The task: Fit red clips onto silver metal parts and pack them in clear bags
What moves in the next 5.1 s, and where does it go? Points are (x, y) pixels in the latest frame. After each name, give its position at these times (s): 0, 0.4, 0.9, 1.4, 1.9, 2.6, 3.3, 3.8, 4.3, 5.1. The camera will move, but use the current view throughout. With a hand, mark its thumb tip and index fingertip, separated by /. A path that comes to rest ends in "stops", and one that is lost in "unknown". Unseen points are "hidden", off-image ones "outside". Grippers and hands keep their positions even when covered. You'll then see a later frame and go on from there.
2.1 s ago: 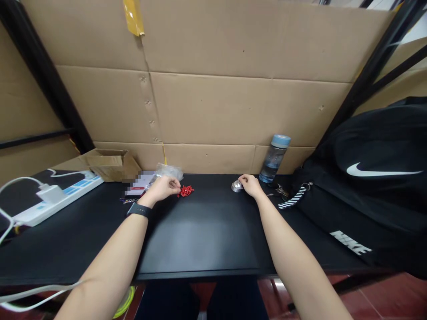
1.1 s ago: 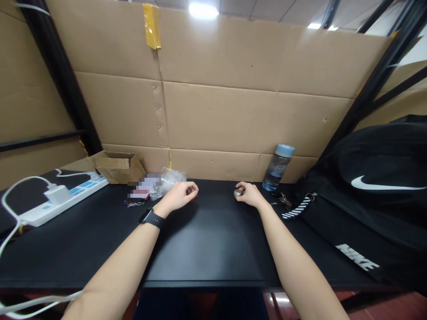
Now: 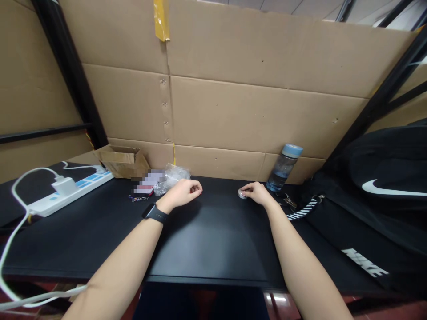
left hand: (201, 192)/(201, 195) (202, 193)/(201, 196) (195, 188)/(196, 185) (198, 194)/(187, 183) (191, 217)/(183, 203) (195, 226)/(192, 207) (194, 230)/(199, 210) (196, 178)/(199, 178) (192, 186)/(191, 186) (193, 189)/(191, 188)
right hand: (243, 194)/(241, 191) (243, 194)/(241, 192) (242, 193)/(243, 187) (241, 199)/(252, 193) (242, 217)/(256, 203) (244, 227)/(247, 210) (245, 229)/(245, 208) (242, 187)/(240, 182) (242, 197)/(243, 186) (243, 197)/(243, 191)

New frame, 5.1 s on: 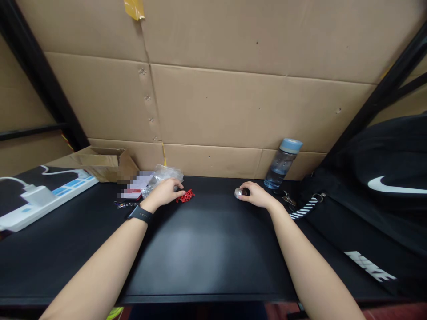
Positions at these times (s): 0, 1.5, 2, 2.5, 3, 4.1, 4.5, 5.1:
silver metal disc: (238, 192) (219, 190) (212, 192) (212, 193) (212, 190) (217, 199) stops
red clip: hidden (201, 187) (211, 190) (212, 192) (213, 194) (221, 197) stops
left hand: (185, 191)/(183, 189) (200, 188)/(204, 187) (207, 190)/(209, 192) (208, 192)/(210, 193) (209, 193)/(210, 195) (183, 186)/(185, 185) (190, 196)/(190, 196) (188, 195)/(189, 196)
right hand: (240, 197)/(240, 190) (221, 200)/(218, 185) (214, 203)/(216, 184) (212, 205)/(214, 196) (217, 195)/(215, 197) (223, 195)/(225, 197) (242, 198)/(239, 187) (241, 195)/(237, 188)

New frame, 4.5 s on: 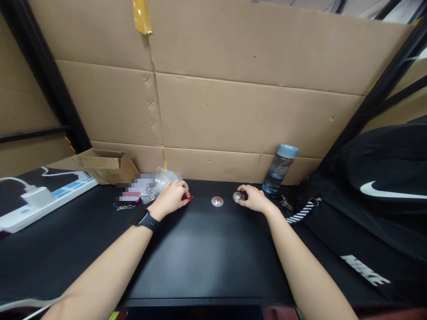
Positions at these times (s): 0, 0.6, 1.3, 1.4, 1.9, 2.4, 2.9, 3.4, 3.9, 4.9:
silver metal disc: hidden (237, 195) (228, 187) (224, 188) (216, 192) (213, 194) (212, 193) (212, 193) (212, 197) (216, 202)
red clip: hidden (191, 198) (198, 192) (200, 193) (207, 192) (212, 196) (210, 194) (211, 195) (212, 198) (219, 201)
left hand: (189, 199)/(189, 199) (187, 198)/(188, 200) (194, 194)/(199, 193) (197, 193)/(202, 193) (207, 193)/(207, 193) (211, 197)/(212, 198) (208, 194)/(210, 195) (209, 195)/(210, 197) (210, 201)/(212, 198) (176, 191)/(182, 187)
right hand: (240, 202)/(238, 191) (239, 199)/(235, 192) (229, 192)/(227, 187) (226, 195)/(225, 187) (217, 202)/(218, 187) (215, 203)/(217, 186) (213, 203)/(216, 191) (215, 196)/(213, 199) (216, 201)/(215, 203) (222, 204)/(217, 201)

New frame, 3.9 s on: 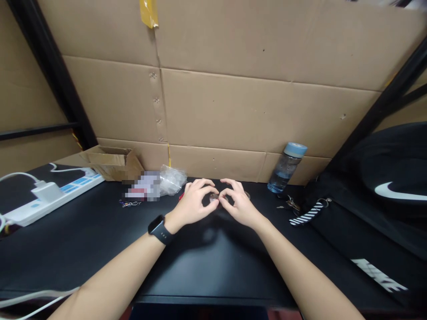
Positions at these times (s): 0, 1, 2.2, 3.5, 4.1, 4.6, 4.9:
silver metal disc: (222, 201) (222, 201) (215, 216) (215, 192) (223, 190) (230, 199) (234, 205)
silver metal disc: (218, 196) (221, 200) (222, 202) (220, 191) (226, 190) (236, 199) (240, 201)
red clip: (223, 200) (223, 200) (212, 212) (212, 190) (225, 191) (233, 198) (237, 201)
red clip: (218, 196) (225, 199) (225, 200) (222, 190) (230, 190) (237, 197) (241, 199)
small clear plastic bag: hidden (178, 178) (217, 187) (217, 187) (217, 187) (219, 192) (219, 195)
left hand: (216, 200)/(218, 196) (181, 188)/(187, 185) (218, 217)/(215, 216) (214, 190)/(213, 192) (213, 198)/(214, 197) (217, 216)/(220, 203) (222, 225)/(226, 211)
right hand: (222, 199)/(221, 202) (227, 202)/(222, 200) (224, 202)/(224, 202) (222, 192)/(222, 192) (223, 200)/(222, 183) (232, 208)/(224, 195) (239, 211)/(230, 197)

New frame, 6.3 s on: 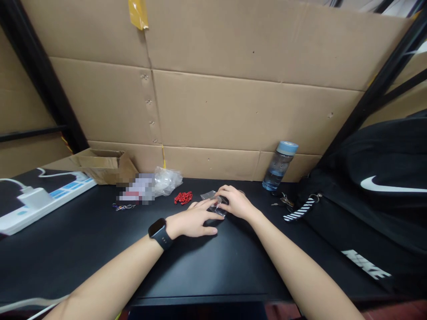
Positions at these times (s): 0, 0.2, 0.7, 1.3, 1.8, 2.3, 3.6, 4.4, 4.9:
small clear plastic bag: (213, 203) (214, 202) (215, 207) (214, 199) (214, 200) (213, 203) (214, 206) (212, 192) (215, 186)
left hand: (217, 233)/(225, 219) (218, 235)/(225, 220) (199, 210)/(211, 201) (207, 202)/(205, 202) (204, 201)/(208, 195) (207, 208)/(211, 203) (206, 206)/(210, 192) (186, 185)/(188, 179) (189, 197)/(192, 193)
right hand: (219, 205)/(216, 198) (219, 201)/(215, 195) (227, 195)/(222, 192) (220, 199)/(221, 200) (222, 200)/(226, 206) (219, 209)/(215, 205) (223, 204)/(219, 200) (216, 198)/(211, 195) (215, 198)/(213, 189)

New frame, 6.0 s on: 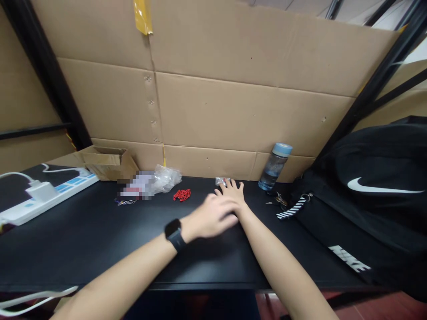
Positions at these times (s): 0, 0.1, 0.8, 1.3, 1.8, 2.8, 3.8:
small clear plastic bag: (222, 182) (222, 182) (194, 181) (189, 178) stops
red clip: hidden hidden hidden (187, 193) (197, 195) (211, 205) (209, 190)
silver metal disc: hidden hidden hidden hidden (235, 193) (234, 193) (212, 191)
left hand: (237, 221)/(243, 215) (306, 291)/(306, 267) (226, 226)/(229, 227) (184, 206)/(189, 195) (193, 210)/(199, 202) (210, 202)/(210, 207) (209, 190)/(209, 192)
right hand: (217, 190)/(219, 184) (218, 190)/(220, 184) (199, 185)/(195, 182) (217, 185)/(214, 180) (233, 195)/(232, 187) (235, 195)/(235, 188) (208, 200)/(213, 189)

